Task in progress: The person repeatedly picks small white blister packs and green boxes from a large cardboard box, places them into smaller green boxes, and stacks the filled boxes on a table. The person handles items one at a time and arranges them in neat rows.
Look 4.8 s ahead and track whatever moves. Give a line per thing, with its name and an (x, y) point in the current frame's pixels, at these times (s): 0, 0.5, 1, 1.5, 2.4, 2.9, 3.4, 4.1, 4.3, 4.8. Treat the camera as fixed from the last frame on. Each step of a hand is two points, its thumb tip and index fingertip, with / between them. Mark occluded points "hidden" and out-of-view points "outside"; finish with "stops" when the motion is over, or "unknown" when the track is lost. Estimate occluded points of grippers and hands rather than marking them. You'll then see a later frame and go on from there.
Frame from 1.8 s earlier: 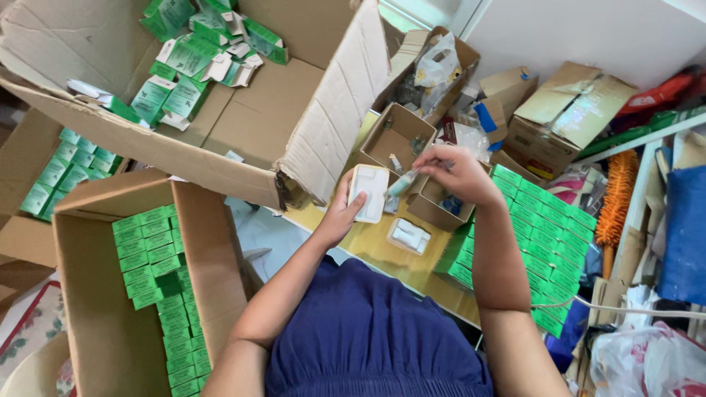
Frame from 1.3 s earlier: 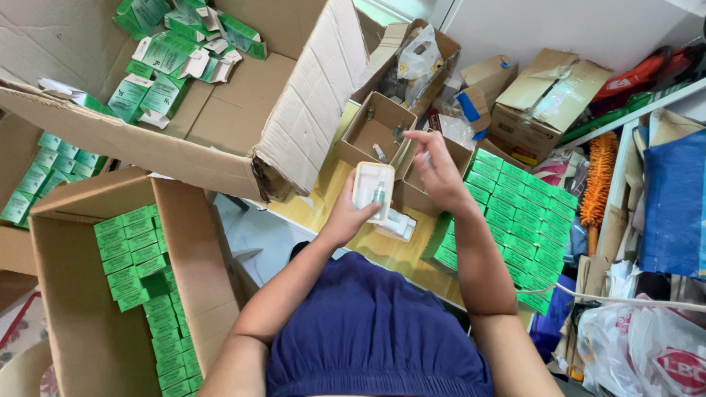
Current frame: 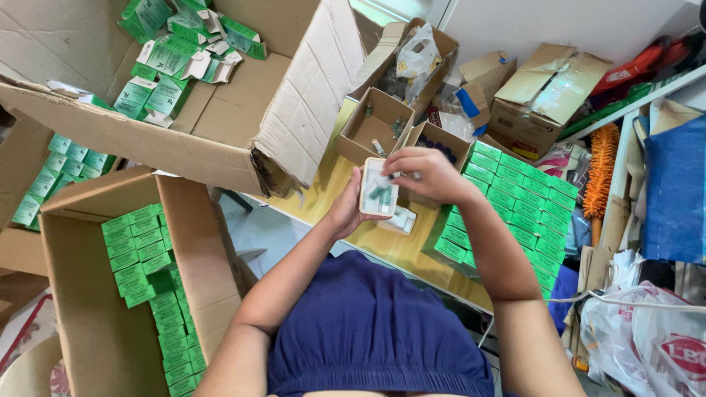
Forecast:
white plastic tray: (379, 187) (373, 198) (358, 188) (355, 103) (401, 133) (376, 130) (392, 177) (400, 148) (411, 150) (422, 153)
glass ampoule with green label: (386, 197) (380, 205) (349, 192) (345, 117) (392, 137) (370, 141) (389, 189) (395, 160) (402, 163) (407, 150)
small vial with dark blue cap: (376, 192) (366, 206) (360, 195) (355, 118) (400, 140) hidden hidden hidden hidden hidden
small folded white leaflet: hidden (408, 177) (362, 187) (359, 109) (404, 137) (383, 131) (401, 180) (408, 154) (417, 157) (424, 156)
green medicine carton: hidden hidden outside outside outside outside (331, 147) (348, 144) (351, 135) (376, 151)
left hand: (355, 168)/(386, 172) (370, 209)/(371, 175) (367, 199)/(354, 165) (301, 87)/(280, 40) outside (265, 17)/outside (328, 171)/(320, 116) (344, 172)/(354, 173) (350, 161)/(357, 173) (370, 180)/(394, 178)
right hand: (394, 183)/(385, 174) (403, 174)/(393, 156) (367, 175)/(377, 155) (361, 98)/(360, 84) (410, 125)/(413, 119) (381, 119)/(381, 96) (401, 161)/(388, 135) (415, 138)/(403, 121) (429, 142)/(424, 123) (417, 147)/(448, 144)

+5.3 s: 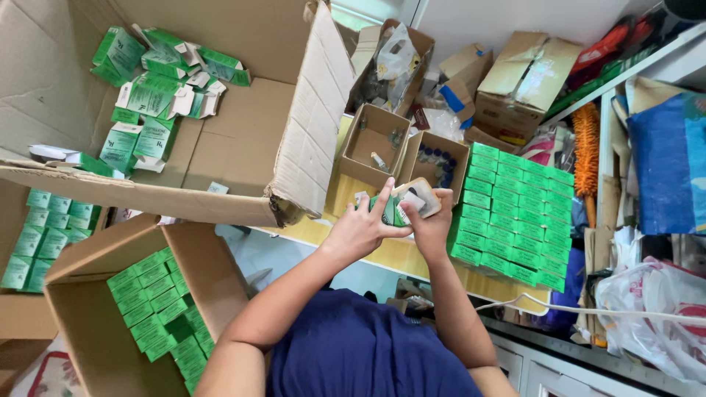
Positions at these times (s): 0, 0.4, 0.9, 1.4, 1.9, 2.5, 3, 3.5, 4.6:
green medicine carton: (389, 211) (405, 211) (416, 218) (417, 222) (435, 215) (546, 308) (545, 295) stops
left hand: (383, 226)/(408, 229) (393, 231)/(420, 227) (403, 245)/(422, 214) (411, 241)/(413, 197) (428, 239)/(426, 187) (445, 288)/(460, 255) (439, 286)/(444, 256) (459, 309)/(475, 289) (414, 286)/(407, 282)
right hand: (403, 203)/(426, 195) (420, 211)/(423, 198) (438, 220)/(431, 210) (433, 216)/(435, 204) (430, 228)/(435, 207) (556, 322)/(557, 299) (544, 308)/(563, 297) (511, 289)/(540, 304) (420, 268)/(423, 263)

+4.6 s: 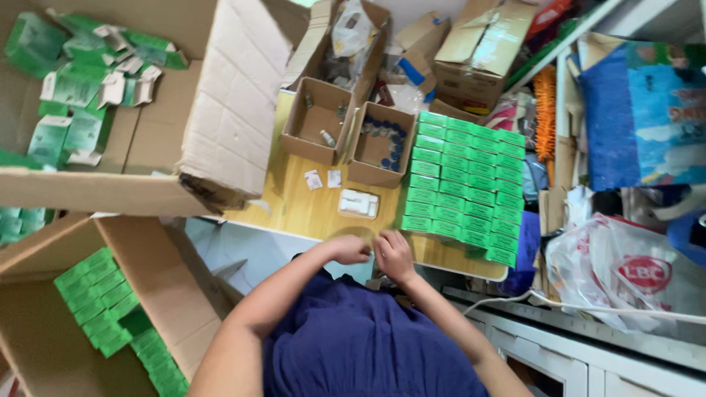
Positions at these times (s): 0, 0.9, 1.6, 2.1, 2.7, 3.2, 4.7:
banded stack of white plastic trays: (359, 204) (336, 189) (339, 179) (337, 195) (359, 211) (351, 212) (351, 212)
white plastic tray: hidden hidden hidden hidden (285, 158) (284, 179) (299, 174)
glass ampoule with green label: (328, 138) (328, 138) (328, 138) (328, 138) (328, 138) hidden (318, 185)
left hand: (371, 262)/(366, 259) (321, 182)/(327, 182) (312, 172)/(315, 167) (317, 178)/(321, 185) (281, 172)/(277, 169) (279, 196)/(278, 184) (300, 183)/(301, 170)
right hand: (373, 243)/(376, 238) (324, 184)/(342, 157) (315, 178)/(334, 164) (311, 195)/(321, 179) (324, 223)/(318, 205) (324, 130)/(326, 131) (374, 129)/(377, 123)

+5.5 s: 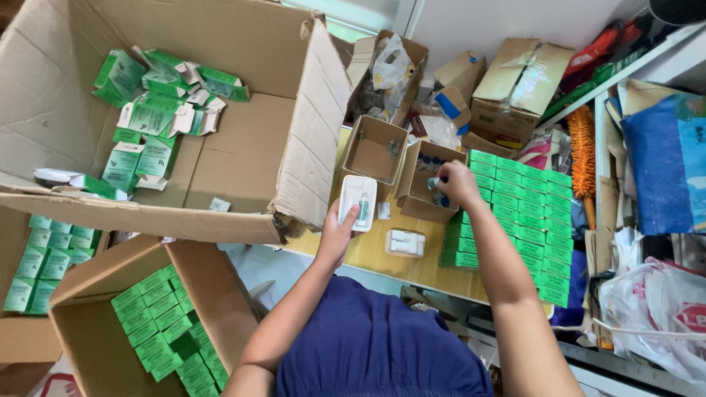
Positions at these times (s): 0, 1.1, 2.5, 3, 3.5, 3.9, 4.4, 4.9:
white plastic tray: (356, 203) (347, 208) (377, 226) (389, 156) (399, 162) (386, 156) (387, 154) (489, 223)
glass ampoule with green label: (363, 207) (353, 213) hidden (378, 163) (390, 165) (376, 160) (375, 169) (475, 228)
small vial with dark blue cap: (435, 182) (340, 211) (367, 229) (384, 159) (396, 168) hidden hidden hidden
small folded white leaflet: hidden hidden (382, 236) (382, 157) (391, 156) (378, 152) (383, 150) (496, 230)
green medicine carton: (156, 158) (156, 158) (156, 158) (156, 158) (150, 147) (151, 143) (306, 111) (461, 219)
left hand: (355, 205)/(358, 201) (342, 208)/(349, 204) (368, 227)/(374, 217) (256, 121)/(253, 103) (154, 148)/(139, 138) (168, 150)/(157, 146) (309, 141)/(293, 101) (447, 261)/(391, 193)
right hand: (437, 181)/(440, 175) (355, 219)/(358, 214) (388, 232)/(390, 208) (393, 156)/(384, 145) (397, 161)/(396, 152) (384, 157)/(383, 147) (385, 163)/(377, 122) (494, 229)/(477, 207)

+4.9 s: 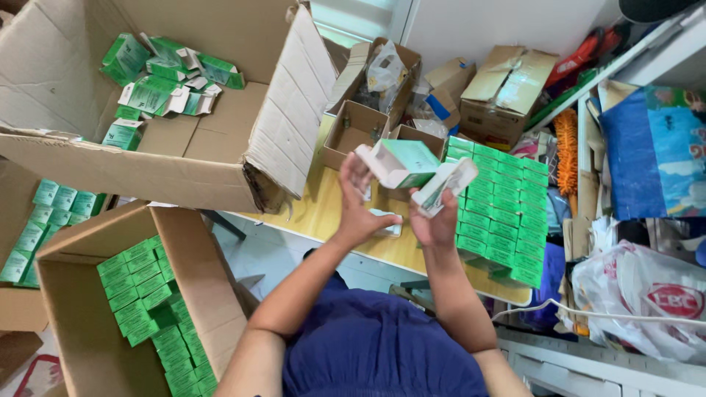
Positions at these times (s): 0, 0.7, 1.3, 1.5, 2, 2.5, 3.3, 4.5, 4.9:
white plastic tray: (443, 187) (435, 236) (424, 252) (421, 260) (425, 262) (427, 262) (409, 235) (428, 206) (420, 210)
glass ampoule with green label: (432, 194) hidden hidden hidden hidden hidden (400, 245) (413, 196) hidden
small folded white leaflet: (446, 189) (437, 235) (427, 252) (424, 262) (426, 266) (430, 264) (409, 233) (422, 211) (421, 210)
green medicine carton: (403, 163) (387, 250) (381, 276) (381, 282) (384, 280) (383, 284) (371, 216) (378, 209) (381, 211)
left hand: (397, 211)/(349, 150) (378, 227)/(373, 206) (371, 261)/(366, 231) (378, 262)/(383, 236) (383, 266)/(385, 237) (380, 262)/(380, 252) (383, 228)/(341, 192) (372, 237)/(401, 222) (373, 239)/(401, 228)
right hand: (447, 192)/(434, 174) (435, 245)/(430, 214) (427, 262)/(413, 235) (423, 275)/(408, 249) (424, 278)/(411, 253) (430, 277)/(416, 254) (406, 236)/(401, 218) (428, 202)/(432, 191) (410, 212)/(428, 203)

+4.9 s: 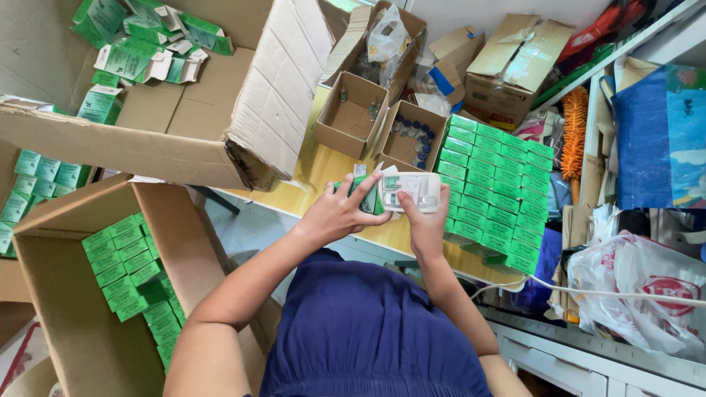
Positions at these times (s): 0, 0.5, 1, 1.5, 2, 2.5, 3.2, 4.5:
banded stack of white plastic trays: (378, 205) (378, 205) (378, 205) (378, 205) (378, 205) (378, 205) (362, 188) (373, 210)
green medicine carton: (370, 193) (381, 197) (393, 206) (396, 199) (432, 251) (435, 236) stops
left hand: (362, 221)/(391, 211) (371, 220)/(403, 210) (384, 229)/(388, 180) (396, 224)/(396, 180) (402, 261)/(402, 251) (406, 260)/(414, 247) (348, 200)/(347, 195) (309, 167)/(322, 157)
right hand: (400, 194)/(421, 184) (413, 194)/(416, 180) (403, 203)/(415, 183) (404, 211)/(407, 192) (445, 263)/(443, 241) (442, 248)/(455, 235) (355, 201)/(370, 172) (363, 140)/(364, 133)

